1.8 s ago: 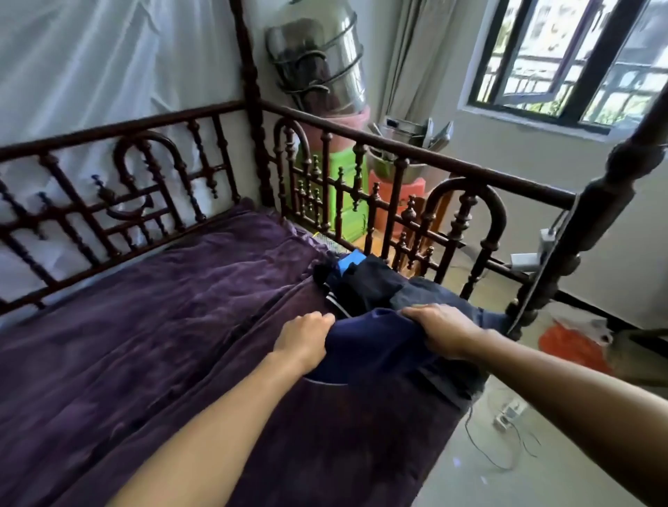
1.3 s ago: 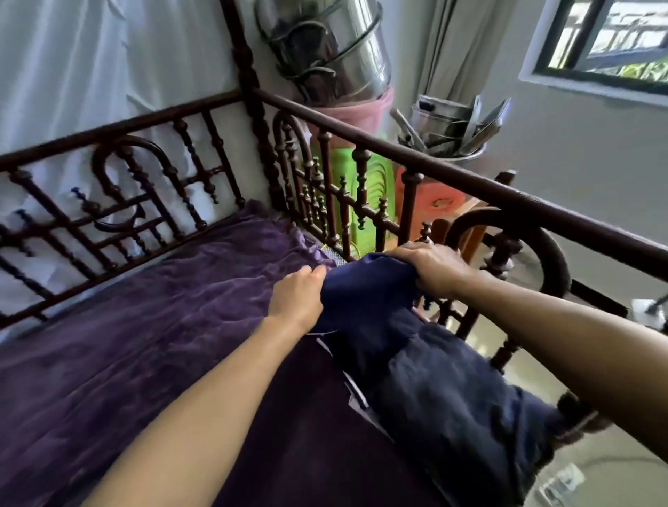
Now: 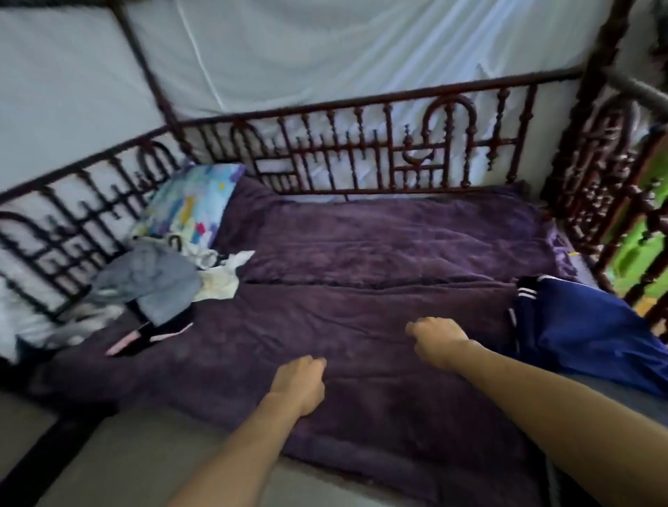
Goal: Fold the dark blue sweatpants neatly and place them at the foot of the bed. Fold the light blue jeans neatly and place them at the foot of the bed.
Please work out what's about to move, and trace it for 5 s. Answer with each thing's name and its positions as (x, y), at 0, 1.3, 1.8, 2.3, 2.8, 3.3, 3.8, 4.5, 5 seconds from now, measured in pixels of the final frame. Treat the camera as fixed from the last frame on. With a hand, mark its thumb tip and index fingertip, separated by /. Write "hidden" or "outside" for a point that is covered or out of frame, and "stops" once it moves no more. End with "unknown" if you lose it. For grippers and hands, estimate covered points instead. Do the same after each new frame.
light blue jeans: (151, 278) (151, 278) (151, 278) (147, 280) (104, 264) (43, 251) (58, 252) (81, 255) (67, 203)
left hand: (318, 376)/(322, 365) outside outside (43, 305)/(51, 307) (69, 281)/(81, 268) (17, 216)/(13, 225) (34, 193)/(32, 195) (32, 217)/(24, 217) (26, 112)/(21, 104)
right hand: (418, 341)/(410, 332) (77, 305)/(79, 299) (109, 297)/(116, 291) (127, 276)/(143, 274) (75, 264)/(71, 263) (41, 232)/(60, 238) (12, 262)/(33, 250) (75, 204)/(82, 208) (34, 162)/(26, 138)

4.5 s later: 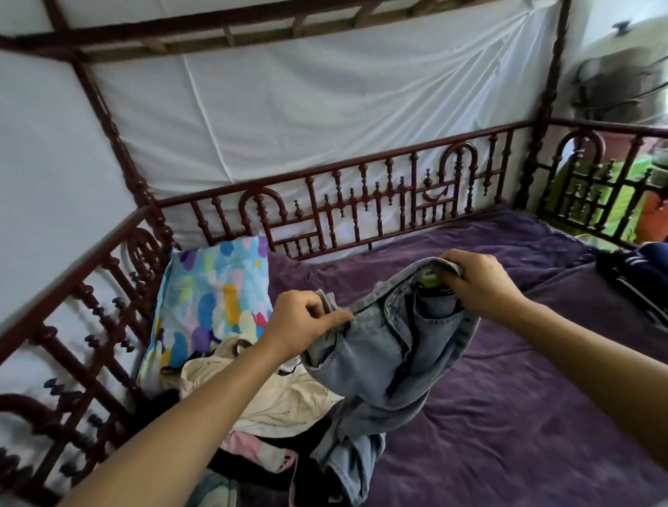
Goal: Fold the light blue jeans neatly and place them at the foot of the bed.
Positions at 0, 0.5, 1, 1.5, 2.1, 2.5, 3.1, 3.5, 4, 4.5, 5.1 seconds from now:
light blue jeans: (384, 355) (332, 284) (430, 363) (559, 356) (618, 361) (586, 372) (565, 373) (543, 385) (534, 369) (530, 366) (541, 371)
left hand: (349, 313)/(314, 322) (257, 164)/(263, 151) (384, 289)/(396, 283) (541, 290)/(551, 287) (603, 305)/(602, 302) (508, 396)/(503, 387) (471, 421)/(464, 414) (476, 481)/(479, 482) (396, 403)/(395, 405) (400, 401)/(395, 401) (488, 480)/(489, 477)
right hand: (436, 267)/(436, 271) (435, 210)/(413, 178) (540, 347)/(526, 324) outside/(662, 347) outside (614, 405)/(586, 387) (569, 411)/(568, 416) (486, 391)/(482, 388) (477, 358)/(475, 358) (477, 385)/(466, 374) (561, 484)/(553, 486)

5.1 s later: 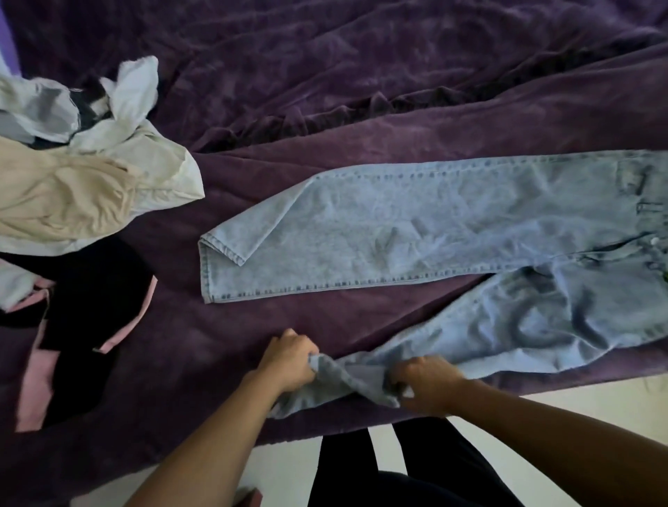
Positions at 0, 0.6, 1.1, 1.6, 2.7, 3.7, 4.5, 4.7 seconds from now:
light blue jeans: (475, 246) (455, 245) (473, 248) (465, 254) (504, 258) (475, 221) (440, 220) (408, 227)
left hand: (309, 370)/(313, 367) (260, 252)/(247, 218) (315, 384)/(311, 379) (295, 328)/(296, 314) (499, 426)/(507, 406) (447, 190)/(423, 171) (318, 298)/(314, 294) (308, 293)/(307, 296)
right hand: (395, 398)/(388, 386) (378, 293)/(370, 276) (421, 344)/(422, 339) (443, 322)/(439, 303) outside (603, 195)/(605, 170) (466, 222)/(453, 210) (389, 223)/(386, 209)

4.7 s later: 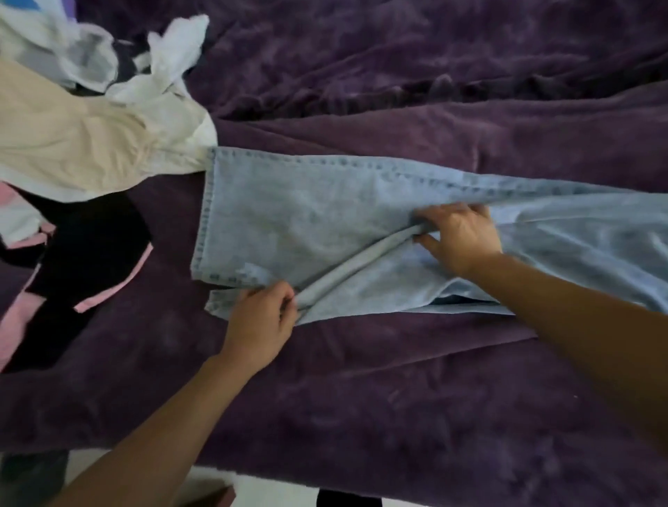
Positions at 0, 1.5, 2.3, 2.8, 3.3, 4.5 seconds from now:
light blue jeans: (438, 246) (357, 244) (404, 229) (551, 262) (557, 261) (496, 253)
left hand: (293, 301)/(290, 305) (204, 182)/(201, 188) (244, 166)/(246, 159) (482, 297)/(466, 275) (626, 341)/(625, 291) (522, 319)/(513, 286)
right hand: (416, 236)/(418, 218) (319, 159)/(320, 160) (377, 233)/(406, 188) (573, 302)/(581, 274) outside (655, 243)/(647, 254)

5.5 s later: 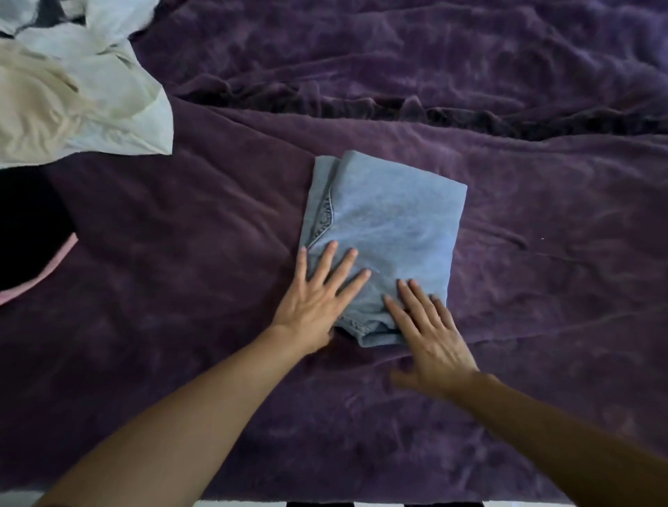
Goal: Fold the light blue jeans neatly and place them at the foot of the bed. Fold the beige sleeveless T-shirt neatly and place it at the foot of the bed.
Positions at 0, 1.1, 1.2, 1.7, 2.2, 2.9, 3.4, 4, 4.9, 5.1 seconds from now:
light blue jeans: (384, 243) outside outside outside outside outside outside hidden hidden hidden
left hand: (338, 327)/(365, 262) outside outside outside outside outside outside unknown
right hand: (391, 373)/(390, 295) outside outside outside outside outside outside unknown

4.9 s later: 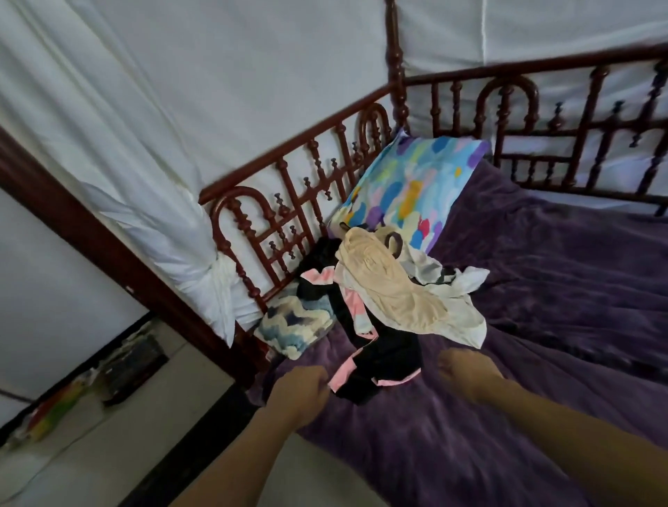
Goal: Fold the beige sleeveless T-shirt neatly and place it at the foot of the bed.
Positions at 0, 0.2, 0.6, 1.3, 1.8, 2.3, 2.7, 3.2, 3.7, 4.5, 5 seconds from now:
beige T-shirt with dark trim: (384, 280) (384, 280) (384, 280) (386, 280) (391, 309) (397, 315) (392, 297) (367, 252) (392, 256) (380, 262) (418, 283)
left hand: (329, 383)/(324, 382) (320, 349)/(318, 349) (306, 294)/(305, 297) (307, 285)/(309, 288) (347, 279)/(353, 273) (344, 267)/(347, 268) (344, 231)/(342, 236) (304, 184)/(307, 180) (301, 165)/(292, 160) (306, 240)/(330, 215) (327, 174)/(325, 181)
right hand: (438, 368)/(444, 377) (419, 336)/(420, 341) (361, 287)/(364, 285) (353, 285)/(355, 289) (411, 356)/(414, 355) (371, 313)/(376, 310) (346, 268)/(361, 264) (341, 208)/(360, 190) (425, 155)/(397, 148) (356, 165)/(341, 168) (408, 147)/(414, 174)

